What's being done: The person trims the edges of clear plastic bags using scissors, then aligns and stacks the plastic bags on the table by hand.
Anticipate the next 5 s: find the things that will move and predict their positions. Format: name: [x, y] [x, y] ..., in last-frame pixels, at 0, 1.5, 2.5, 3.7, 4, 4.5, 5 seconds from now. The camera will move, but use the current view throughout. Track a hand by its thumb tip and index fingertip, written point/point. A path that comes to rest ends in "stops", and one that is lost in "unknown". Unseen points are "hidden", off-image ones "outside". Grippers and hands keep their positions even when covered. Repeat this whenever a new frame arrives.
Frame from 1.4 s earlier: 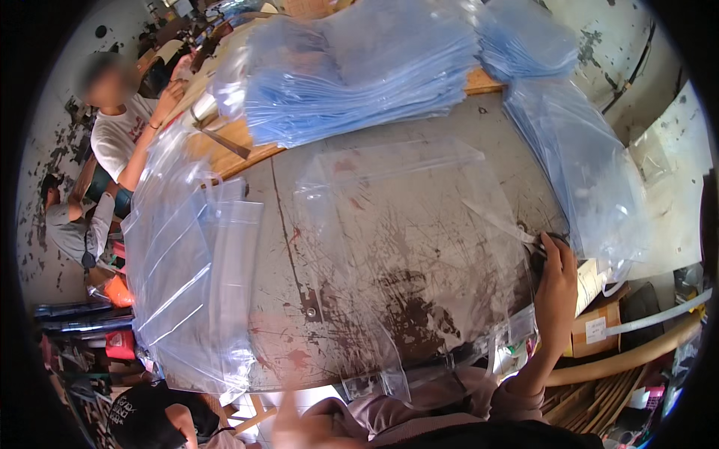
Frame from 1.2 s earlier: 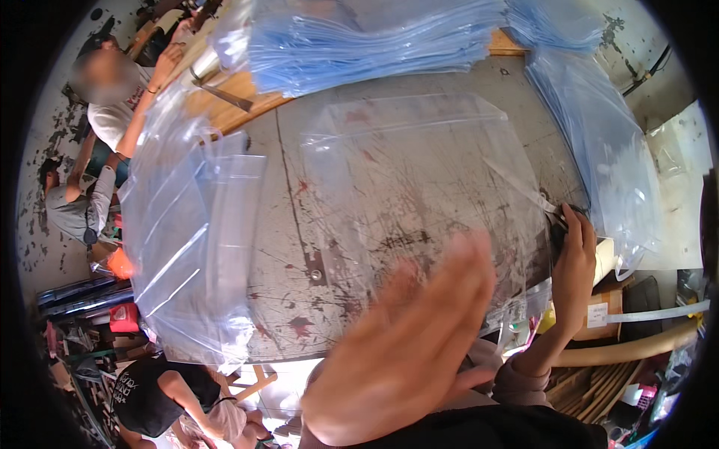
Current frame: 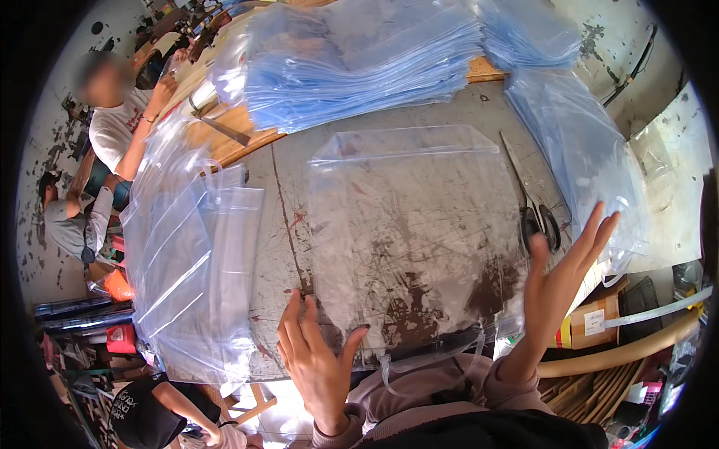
clear plastic bag with handles: [413, 241] [419, 216] [586, 160] [588, 158] [584, 156] [580, 147] [580, 147]
left hand: [367, 330]/[304, 297] [272, 297]/[246, 274] [288, 300]/[262, 277] [285, 302]/[259, 278] [287, 300]/[262, 276] [290, 312]/[264, 278] [197, 215]/[174, 187]
right hand: [530, 246]/[563, 206] [477, 323]/[463, 287] [622, 250]/[608, 208] [642, 234]/[647, 211] [642, 212]/[647, 207] [645, 216]/[654, 206] [494, 307]/[494, 290]

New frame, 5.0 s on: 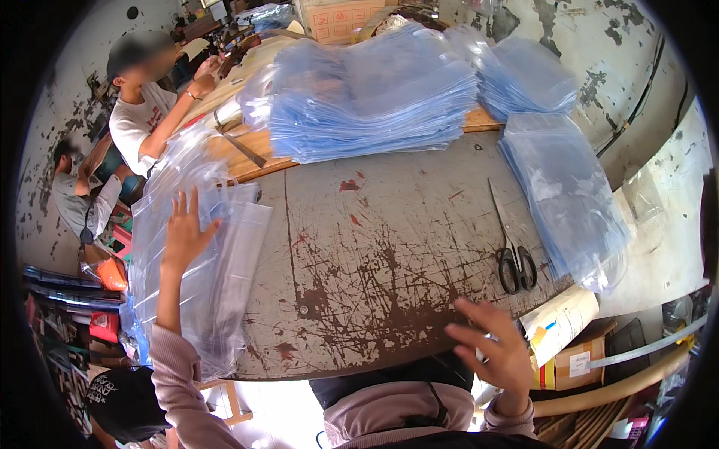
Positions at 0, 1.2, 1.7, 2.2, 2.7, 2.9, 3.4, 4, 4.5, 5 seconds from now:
clear plastic bag with handles: [182, 269] [271, 273] [369, 285] [406, 269] [382, 262] [374, 259] [399, 253] [399, 252] [402, 251] [419, 291]
left hand: [212, 219]/[195, 188] [310, 376]/[314, 363] [383, 406]/[396, 397] [405, 381]/[412, 375] [325, 341]/[300, 314] [341, 345]/[318, 314] [378, 327]/[364, 292] [382, 319]/[374, 287] [377, 321]/[372, 294] [355, 392]/[339, 371]
right hand: [471, 334]/[472, 317] [451, 346]/[451, 322] [496, 326]/[498, 313] [514, 337]/[520, 326] [418, 369]/[433, 337] [403, 368]/[413, 336] [459, 318]/[462, 325] [466, 309]/[466, 316] [464, 308]/[466, 315] [469, 388]/[473, 381]

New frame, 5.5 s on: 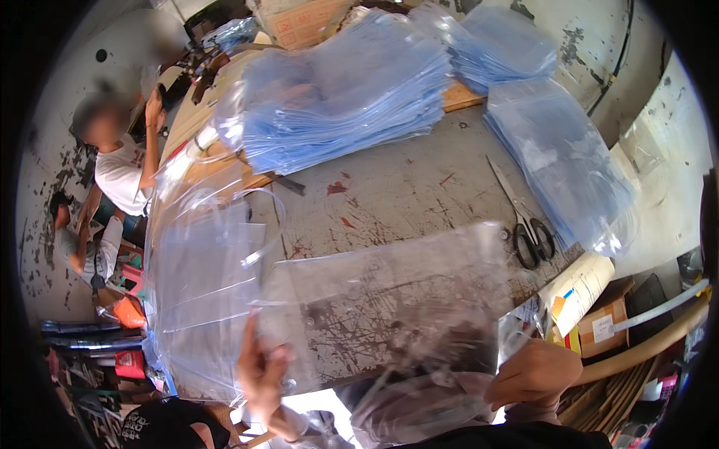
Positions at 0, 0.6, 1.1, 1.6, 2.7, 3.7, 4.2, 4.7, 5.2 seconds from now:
clear plastic bag with handles: [382, 320] [124, 302] [287, 298] [282, 295] [343, 283] [340, 282] [340, 284] [344, 281] [329, 285]
left hand: [280, 357]/[244, 317] [192, 394]/[177, 371] [410, 364]/[401, 335] [411, 346]/[402, 333] [428, 370]/[444, 344] [430, 369]/[448, 353] [442, 368]/[457, 350] [437, 368]/[446, 339] [462, 375]/[457, 331]
right hand: [501, 406]/[495, 396] [444, 401]/[430, 374] [452, 365]/[449, 346] [453, 366]/[451, 348] [465, 331]/[471, 327] [462, 330]/[467, 325] [463, 329]/[468, 323] [465, 330]/[471, 325] [474, 328]/[470, 323]

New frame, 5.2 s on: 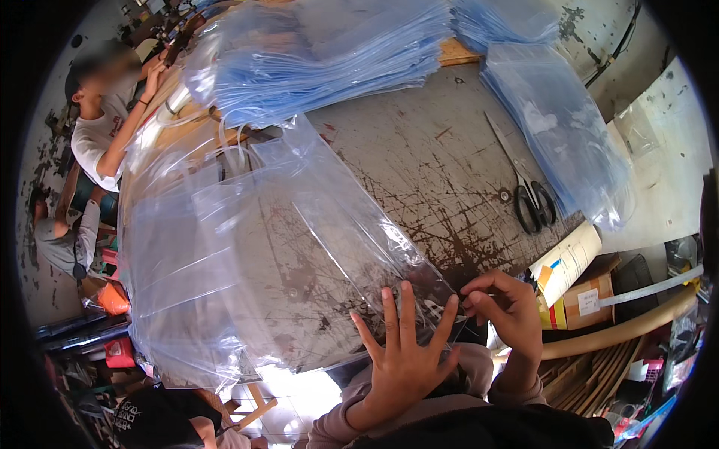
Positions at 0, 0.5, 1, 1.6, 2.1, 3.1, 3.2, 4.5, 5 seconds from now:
black-handled scissors: [522, 181] [522, 181] [528, 216] [491, 314] [482, 322] [478, 316] [476, 314] [474, 310] [476, 317]
clear plastic bag with handles: [309, 253] [313, 251] [316, 245] [310, 237] [308, 231] [312, 230] [312, 231] [317, 238] [322, 240]
left hand: [456, 348]/[451, 301] [441, 347]/[445, 304] [437, 338]/[441, 291] [438, 338]/[445, 301] [450, 339]/[455, 305] [444, 343]/[452, 302] [442, 344]/[452, 301] [438, 344]/[459, 299] [440, 355]/[462, 309]
right hand: [469, 297]/[465, 291] [536, 222]/[541, 210] [534, 245]/[542, 216] [488, 362]/[476, 335] [474, 366]/[472, 335] [473, 363]/[472, 330] [473, 364]/[472, 329] [471, 361]/[466, 326] [477, 364]/[466, 329]

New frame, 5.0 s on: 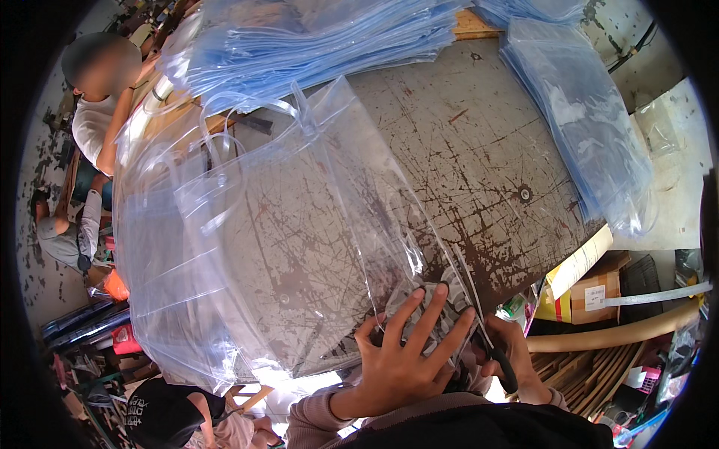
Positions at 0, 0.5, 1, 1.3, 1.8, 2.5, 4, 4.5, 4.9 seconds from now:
black-handled scissors: [482, 326] [481, 326] [475, 314] [474, 299] [477, 324] [474, 328] [473, 329] [477, 327] [562, 246]
clear plastic bag with handles: [315, 238] [312, 241] [301, 242] [301, 242] [307, 240] [303, 244] [311, 248] [314, 247] [301, 249]
left hand: [441, 361]/[468, 317] [444, 364]/[470, 322] [447, 374]/[404, 323] [515, 386]/[508, 310] [443, 343]/[445, 299] [448, 358]/[449, 303] [437, 381]/[457, 318] [434, 382]/[455, 317] [412, 381]/[432, 321]
right hand: [479, 377]/[470, 331] [474, 376]/[470, 324] [465, 368]/[467, 329] [497, 353]/[467, 322] [473, 369]/[458, 328] [467, 375]/[460, 323] [470, 378]/[462, 329] [473, 373]/[470, 325] [532, 295]/[566, 247]

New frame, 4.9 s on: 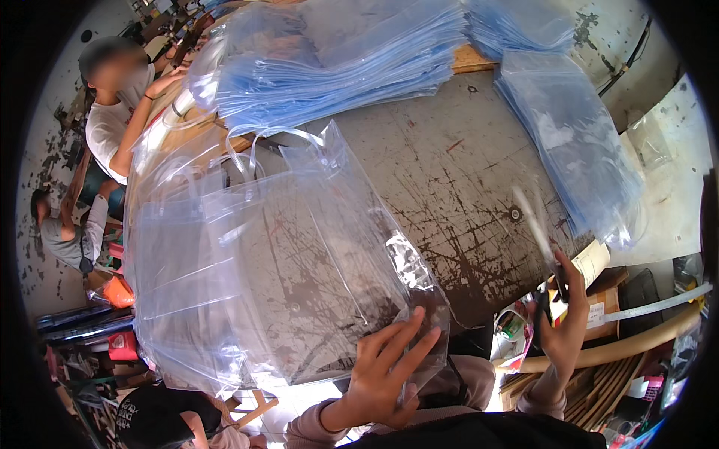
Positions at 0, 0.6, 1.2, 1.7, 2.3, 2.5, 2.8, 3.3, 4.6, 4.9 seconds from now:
black-handled scissors: [550, 258] [503, 244] stops
clear plastic bag with handles: [315, 260] [312, 267] [318, 280] [323, 282] [330, 281] [330, 277] [335, 284] [326, 282] [331, 288] [330, 282]
thin clear plastic strip: [448, 306] [448, 306] [453, 350] [433, 351] [449, 332] [455, 274] hidden hidden hidden hidden
left hand: [412, 387]/[431, 328] [393, 390]/[408, 345] [402, 403]/[424, 360] [439, 418]/[431, 359] [453, 378]/[420, 309] [451, 378]/[421, 310] [440, 389]/[427, 322] [436, 388]/[427, 328] [470, 390]/[449, 329] [472, 354]/[450, 294]
right hand: [525, 306]/[556, 260] [514, 276]/[519, 249] [460, 358]/[454, 348] [447, 371]/[434, 354] [448, 339]/[444, 329] [476, 245]/[473, 247] [610, 143]/[610, 139] [413, 384]/[392, 361] [441, 286]/[440, 269] [441, 289]/[444, 276]

